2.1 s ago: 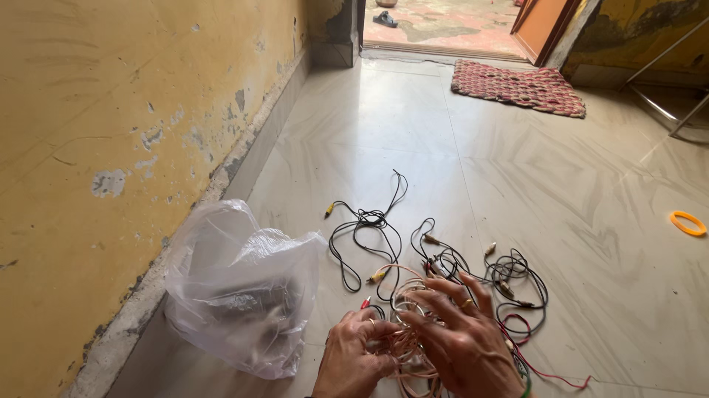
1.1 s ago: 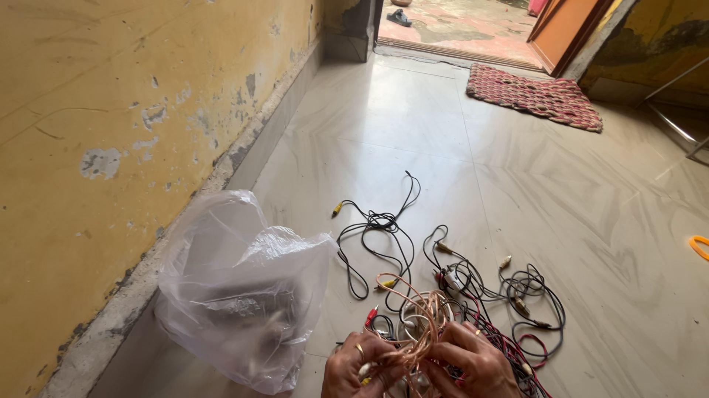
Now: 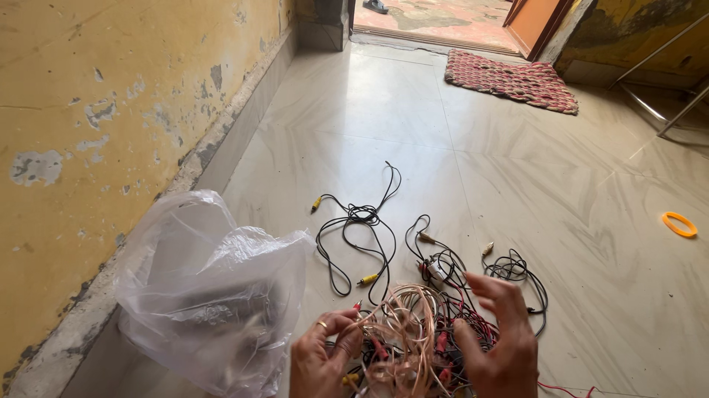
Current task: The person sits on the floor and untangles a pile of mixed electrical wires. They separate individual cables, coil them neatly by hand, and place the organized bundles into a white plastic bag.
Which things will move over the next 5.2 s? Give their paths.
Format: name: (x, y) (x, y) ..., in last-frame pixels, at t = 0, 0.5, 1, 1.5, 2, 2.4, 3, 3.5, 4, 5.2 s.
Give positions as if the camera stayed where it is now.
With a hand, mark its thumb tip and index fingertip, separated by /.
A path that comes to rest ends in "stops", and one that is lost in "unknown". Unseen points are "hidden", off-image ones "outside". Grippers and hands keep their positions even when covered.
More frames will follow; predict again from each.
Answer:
copper-coloured cable with yellow plugs: (397, 348) (378, 354) (401, 358) (392, 356) (412, 348) (424, 343) (462, 333) (486, 326) (551, 305) outside
tangled pile of mixed wires: (432, 345) (432, 345) (432, 345) (424, 339) (423, 343) (458, 365) stops
left hand: (355, 328)/(360, 332) (320, 323)/(335, 342) (340, 355)/(331, 319) (381, 363)/(365, 329) (383, 352)/(374, 339) (371, 353)/(379, 345) (426, 360)/(425, 353) (473, 316)/(485, 316) (535, 379)/(487, 326) (501, 224)/(467, 222)
right hand: (467, 325)/(474, 287) (407, 355)/(415, 349) (513, 284)/(497, 284) (401, 366)/(404, 350) (462, 324)/(439, 330) (504, 299)/(480, 299) (583, 268)/(545, 264) (524, 327)/(515, 274) (624, 272)/(577, 265) unknown

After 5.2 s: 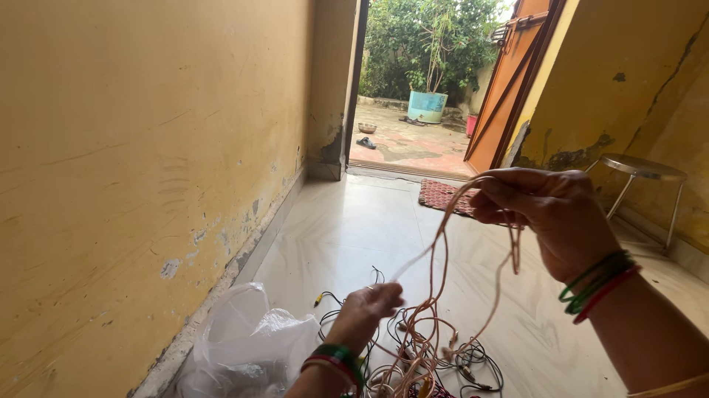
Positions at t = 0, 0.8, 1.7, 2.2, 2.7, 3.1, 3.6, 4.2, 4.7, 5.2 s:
copper-coloured cable with yellow plugs: (441, 260) (397, 375) (404, 391) outside outside outside outside outside (440, 340) (383, 361)
left hand: (398, 286)/(398, 292) (401, 319)/(407, 336) (371, 358)/(385, 343) (414, 381)/(409, 370) (389, 366)/(382, 350) (398, 395)/(399, 382) (333, 356)/(334, 357) (394, 337)/(398, 345) (356, 368)/(353, 374) (349, 348)/(350, 368)
right hand: (495, 187)/(483, 177) (414, 355)/(399, 307) (426, 368)/(426, 364) (430, 379)/(423, 374) (470, 388)/(453, 369) (456, 387)/(447, 392) (546, 368)/(532, 382) (440, 397)/(432, 333) (512, 291)/(497, 296) (467, 345)/(465, 307)

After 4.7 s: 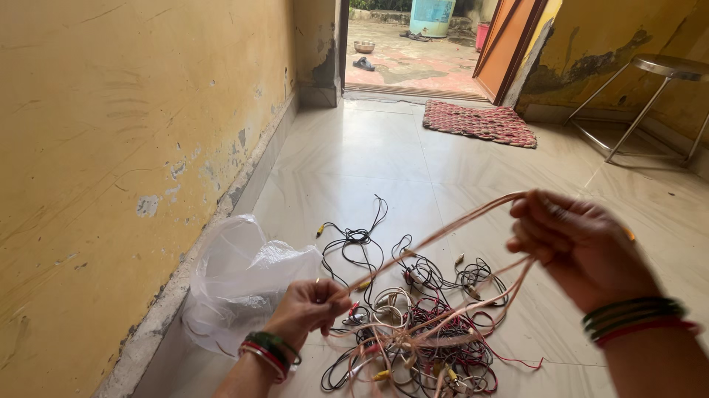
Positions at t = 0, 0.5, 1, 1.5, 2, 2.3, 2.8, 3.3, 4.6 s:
copper-coloured cable with yellow plugs: (443, 265) (381, 289) (419, 276) (438, 326) (433, 234) (398, 310) (374, 303) (387, 331) (410, 310)
left hand: (351, 299)/(349, 304) (344, 278)/(346, 297) (369, 305)/(360, 310) (351, 287)/(354, 302) (361, 254)/(364, 272) (373, 294)/(383, 303) (359, 257)/(365, 231) (359, 288)/(364, 260) (406, 336)/(416, 299)
right hand: (532, 207)/(512, 214) (472, 269)/(471, 229) (466, 247)/(456, 256) (458, 289)/(458, 279) (516, 220)/(496, 231) (439, 298)/(426, 257) (389, 339)/(374, 330) (417, 349)/(412, 346) (418, 299)/(415, 298)

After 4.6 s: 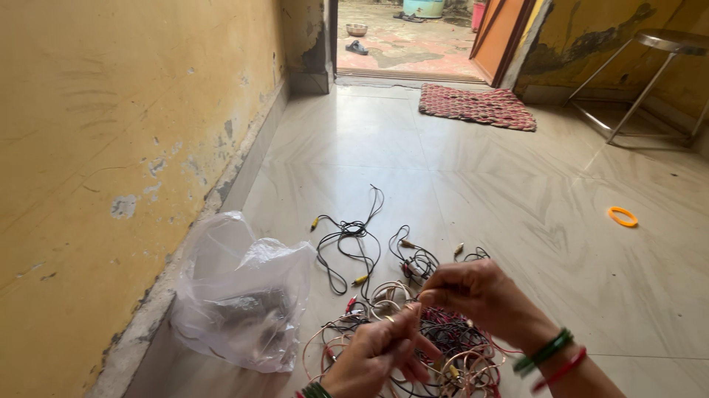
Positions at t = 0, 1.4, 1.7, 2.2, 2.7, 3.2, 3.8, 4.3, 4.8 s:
copper-coloured cable with yellow plugs: (415, 312) (396, 316) (380, 301) (420, 304) (371, 301) (426, 290) (396, 305) (394, 291) (432, 323)
left hand: (411, 341)/(422, 299) (393, 292)/(410, 301) (378, 276)/(390, 286) (421, 303)/(430, 321) (366, 258)/(372, 258) (422, 287)/(432, 302) (381, 294)/(394, 295) (388, 265)/(396, 263) (431, 326)/(435, 333)
right hand: (424, 301)/(420, 299) (408, 313)/(393, 314) (396, 341)/(385, 340) (429, 284)/(422, 291) (394, 328)/(383, 328) (431, 260)/(423, 273) (414, 312)/(408, 313) (412, 288)/(399, 303) (445, 326)/(439, 329)

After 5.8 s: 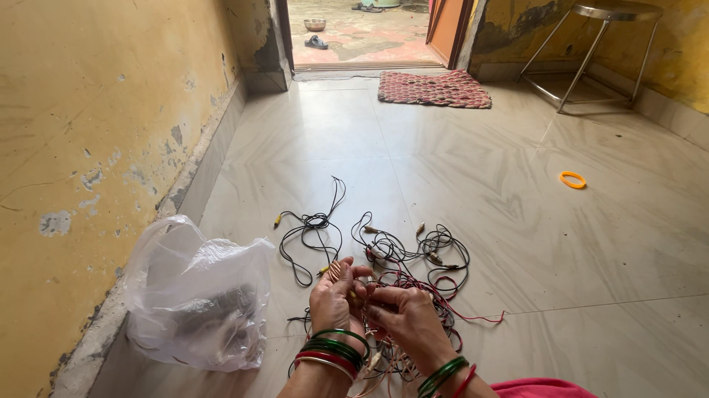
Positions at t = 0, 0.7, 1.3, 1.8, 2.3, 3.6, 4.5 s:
copper-coloured cable with yellow plugs: (346, 279) (358, 304) (361, 308) (368, 307) (364, 315) (355, 319) (351, 320)
left hand: (344, 260)/(350, 258) (340, 286)/(354, 300) (338, 286)/(351, 301) (366, 295)/(372, 303) (352, 298)/(362, 302) (347, 308)/(349, 310) (339, 307)/(342, 309)
right hand: (364, 304)/(358, 296) (375, 306)/(366, 307) (377, 297)/(357, 305) (372, 308)/(365, 310) (380, 313)/(375, 307) (357, 346)/(350, 323) (375, 305)/(366, 307)

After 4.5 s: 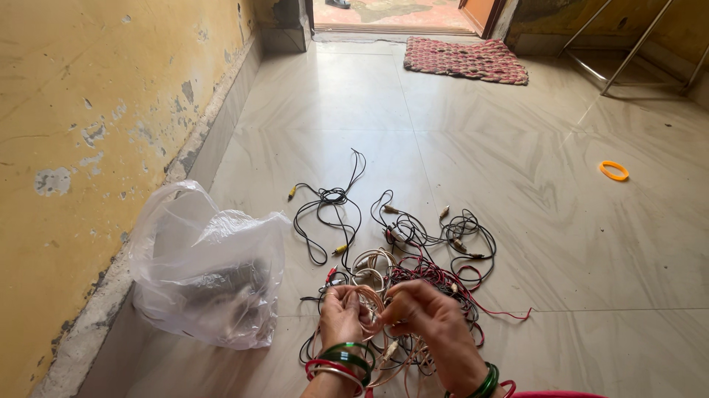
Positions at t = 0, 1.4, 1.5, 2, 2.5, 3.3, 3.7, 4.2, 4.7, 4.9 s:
copper-coloured cable with yellow plugs: (369, 307) (380, 306) (381, 303) (382, 306) (385, 307) (370, 301) (377, 302) (387, 304) (376, 314) (371, 312)
left hand: (355, 290)/(358, 292) (371, 293)/(371, 287) (373, 295)/(371, 287) (372, 300)/(359, 281) (377, 298)/(363, 280) (357, 288)/(352, 280) (369, 295)/(371, 280) (365, 314)/(367, 307) (367, 308)/(356, 316) (359, 305)/(342, 309)
right hand: (400, 297)/(388, 297) (385, 318)/(392, 291) (384, 315)/(393, 288) (392, 310)/(399, 282) (391, 306)/(387, 299) (384, 308)/(372, 281) (377, 315)/(387, 305) (394, 314)/(397, 287) (380, 324)/(376, 304) (380, 326)/(370, 305)

